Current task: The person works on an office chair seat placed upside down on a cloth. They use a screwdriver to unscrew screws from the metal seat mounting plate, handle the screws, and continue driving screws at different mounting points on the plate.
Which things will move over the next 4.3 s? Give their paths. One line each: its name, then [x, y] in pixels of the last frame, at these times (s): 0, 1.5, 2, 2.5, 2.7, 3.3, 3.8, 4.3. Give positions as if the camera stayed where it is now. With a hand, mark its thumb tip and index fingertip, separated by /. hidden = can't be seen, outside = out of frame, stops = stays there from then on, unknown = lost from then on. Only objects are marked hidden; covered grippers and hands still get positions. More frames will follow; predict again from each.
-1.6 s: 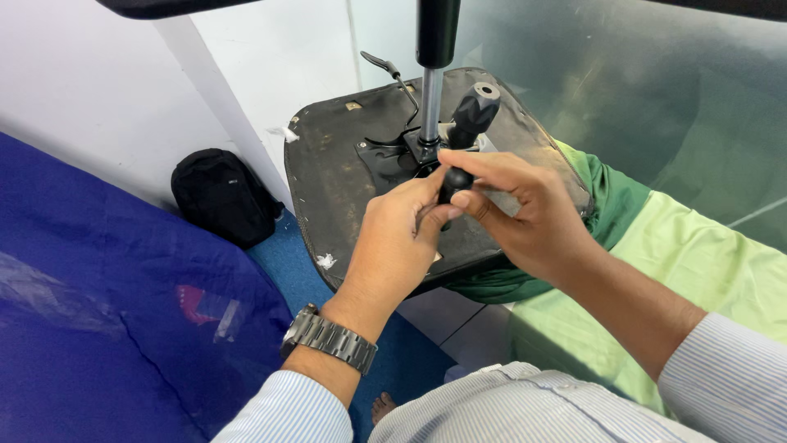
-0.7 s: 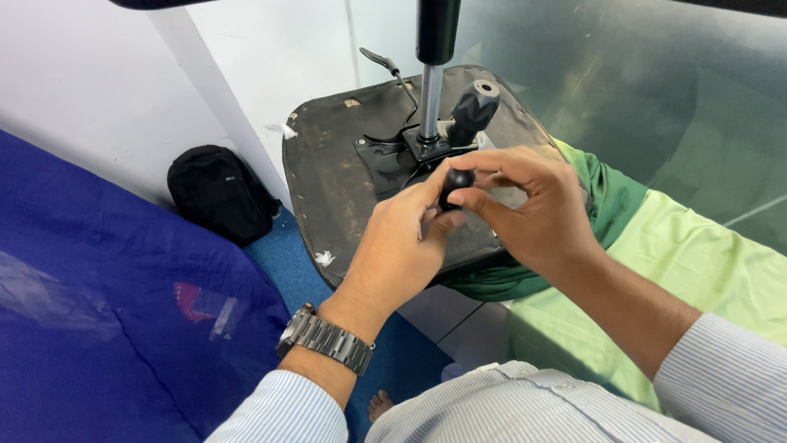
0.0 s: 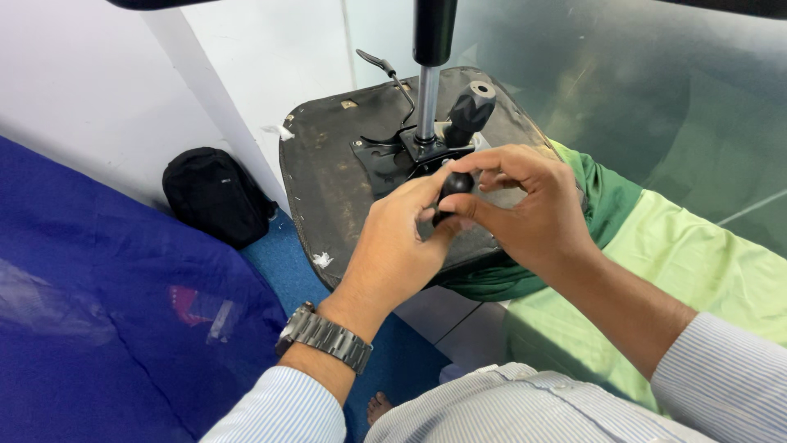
left hand: [464, 220]/[464, 156] [456, 215]/[459, 179] [461, 219]/[465, 181] [467, 226]/[462, 194] [459, 222]/[463, 191] [470, 220]/[470, 185] [475, 224]/[463, 163] [460, 213]/[451, 155]
right hand: [449, 204]/[458, 165] [442, 202]/[464, 169] [441, 206]/[469, 177] [448, 215]/[453, 180] [441, 215]/[457, 179] [446, 216]/[478, 187] [452, 214]/[469, 180] [459, 203]/[458, 166]

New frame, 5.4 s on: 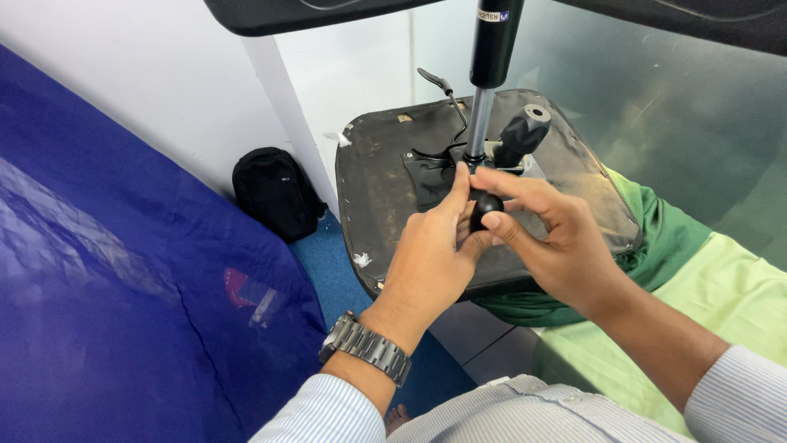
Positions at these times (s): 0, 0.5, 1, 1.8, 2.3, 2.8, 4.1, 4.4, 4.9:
black-handled screwdriver: [486, 209] [491, 218] [496, 224] [493, 221] [489, 224] [483, 204] stops
left hand: [495, 235]/[463, 159] [496, 236]/[484, 165] [499, 248]/[490, 193] [492, 240]/[472, 175] [496, 241]/[493, 198] [490, 232]/[456, 167] [489, 220]/[475, 188] [502, 232]/[482, 195] [492, 228]/[478, 190]
right hand: [491, 226]/[484, 184] [479, 244]/[495, 202] [475, 246]/[498, 212] [486, 242]/[485, 195] [479, 243]/[494, 208] [490, 215]/[485, 183] [490, 207]/[470, 170] [485, 208]/[485, 177] [484, 210]/[485, 177]

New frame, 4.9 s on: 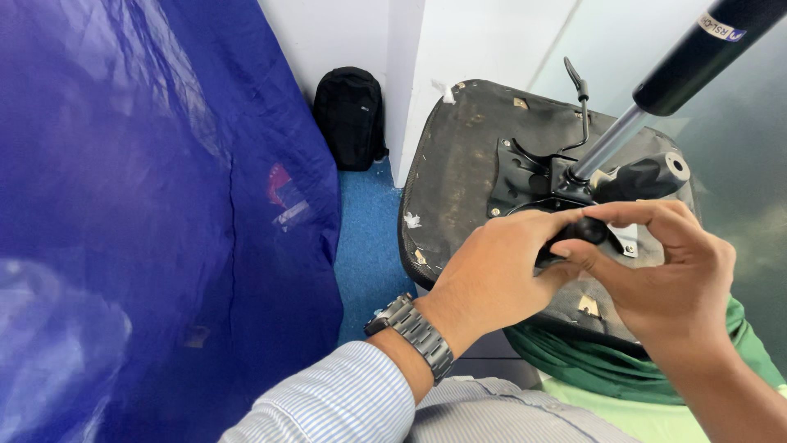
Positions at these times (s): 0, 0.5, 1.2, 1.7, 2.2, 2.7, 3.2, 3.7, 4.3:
black-handled screwdriver: [582, 234] [575, 227] [588, 231] [584, 233] [579, 230] [570, 238] [569, 232] [571, 235] [567, 245]
left hand: [577, 270]/[581, 222] [569, 258]/[582, 199] [582, 267]/[589, 217] [579, 269]/[585, 204] [570, 263]/[573, 199] [566, 276]/[577, 207] [559, 255]/[565, 193] [554, 260]/[571, 212] [558, 269]/[577, 226]
right hand: [572, 246]/[594, 213] [570, 239]/[583, 206] [571, 241]/[591, 213] [574, 247]/[591, 216] [572, 243]/[595, 208] [569, 251]/[587, 212] [571, 248]/[571, 204] [570, 259]/[580, 212] [566, 257]/[573, 214]

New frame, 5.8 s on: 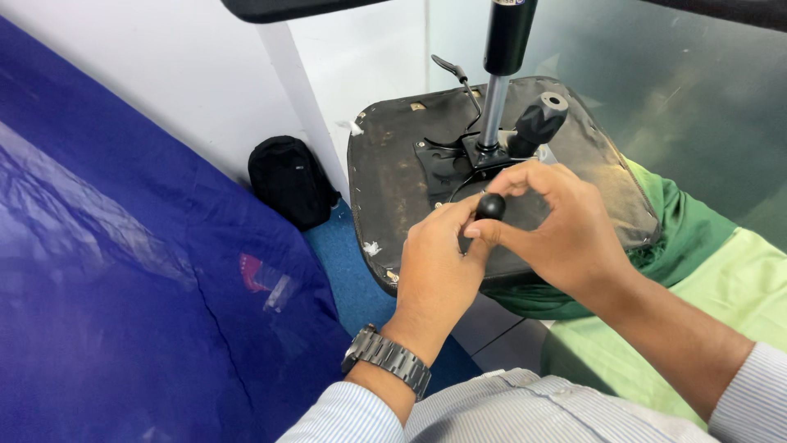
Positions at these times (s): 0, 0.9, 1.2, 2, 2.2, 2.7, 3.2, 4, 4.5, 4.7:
black-handled screwdriver: [488, 210] [497, 196] [494, 196] [497, 196] [499, 188] [495, 192] [492, 198] [496, 191] [497, 201] [500, 202]
left hand: [490, 232]/[491, 193] [510, 223]/[492, 163] [503, 220]/[502, 182] [506, 224]/[503, 174] [498, 214]/[503, 177] [505, 218]/[496, 182] [504, 220]/[502, 185] [501, 217]/[482, 169] [506, 222]/[492, 170] [507, 225]/[491, 169]
right hand: [479, 232]/[495, 198] [492, 215]/[504, 179] [497, 216]/[489, 170] [495, 213]/[511, 180] [492, 203]/[499, 162] [490, 207]/[505, 170] [490, 212]/[501, 180] [493, 207]/[475, 172] [499, 212]/[491, 177] [507, 213]/[494, 177]

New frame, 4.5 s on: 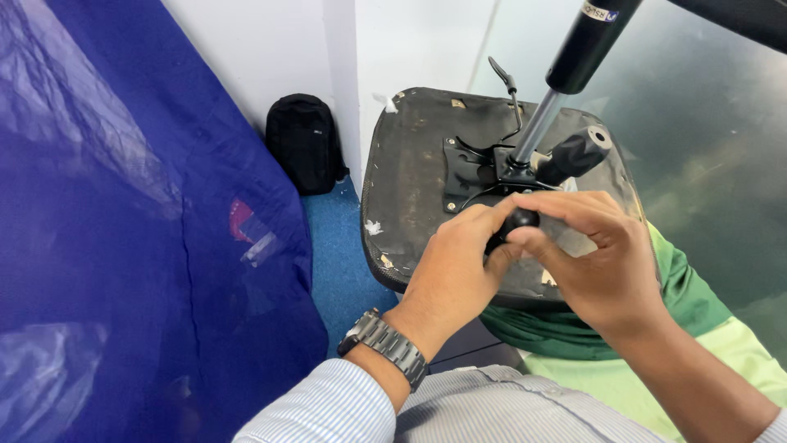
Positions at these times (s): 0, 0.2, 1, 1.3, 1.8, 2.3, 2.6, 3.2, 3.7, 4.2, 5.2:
black-handled screwdriver: [516, 224] [518, 226] [522, 229] [520, 217] [521, 224] [520, 233] [522, 236] [512, 239] [522, 227] [522, 227] [533, 235]
left hand: [519, 248]/[521, 191] [518, 251]/[519, 190] [520, 246]/[533, 210] [516, 237]/[524, 194] [496, 238]/[524, 206] [504, 253]/[524, 222] [505, 257]/[522, 211] [510, 268]/[523, 213] [514, 252]/[522, 205] [510, 252]/[518, 210] [518, 253]/[539, 220]
right hand: [515, 236]/[517, 198] [522, 238]/[521, 199] [508, 242]/[540, 219] [521, 233]/[522, 191] [525, 238]/[524, 199] [506, 248]/[531, 206] [510, 252]/[541, 227] [508, 256]/[533, 221] [519, 238]/[530, 207] [524, 245]/[527, 201] [514, 253]/[545, 221]

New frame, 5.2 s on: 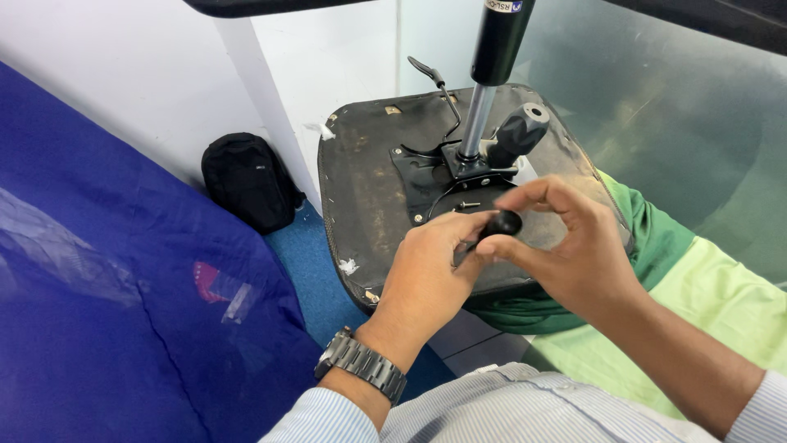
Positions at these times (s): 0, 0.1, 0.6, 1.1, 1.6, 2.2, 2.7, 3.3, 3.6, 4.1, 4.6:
black-handled screwdriver: [499, 226] [496, 221] [498, 232] [485, 227] [481, 229] [482, 232] [480, 235] [486, 229] [480, 236] [484, 235] [492, 240]
left hand: [490, 249]/[500, 210] [485, 242]/[492, 208] [500, 256]/[497, 223] [500, 260]/[493, 214] [491, 255]/[478, 218] [490, 258]/[480, 227] [489, 263]/[475, 234] [489, 254]/[493, 219] [489, 255]/[473, 229] [491, 253]/[480, 220] [505, 267]/[488, 224]
right hand: [487, 248]/[507, 208] [496, 243]/[490, 194] [485, 251]/[523, 220] [491, 238]/[497, 204] [498, 237]/[478, 203] [504, 239]/[475, 209] [495, 245]/[472, 209] [489, 243]/[489, 211] [489, 246]/[481, 214] [488, 247]/[480, 210] [497, 250]/[495, 208]

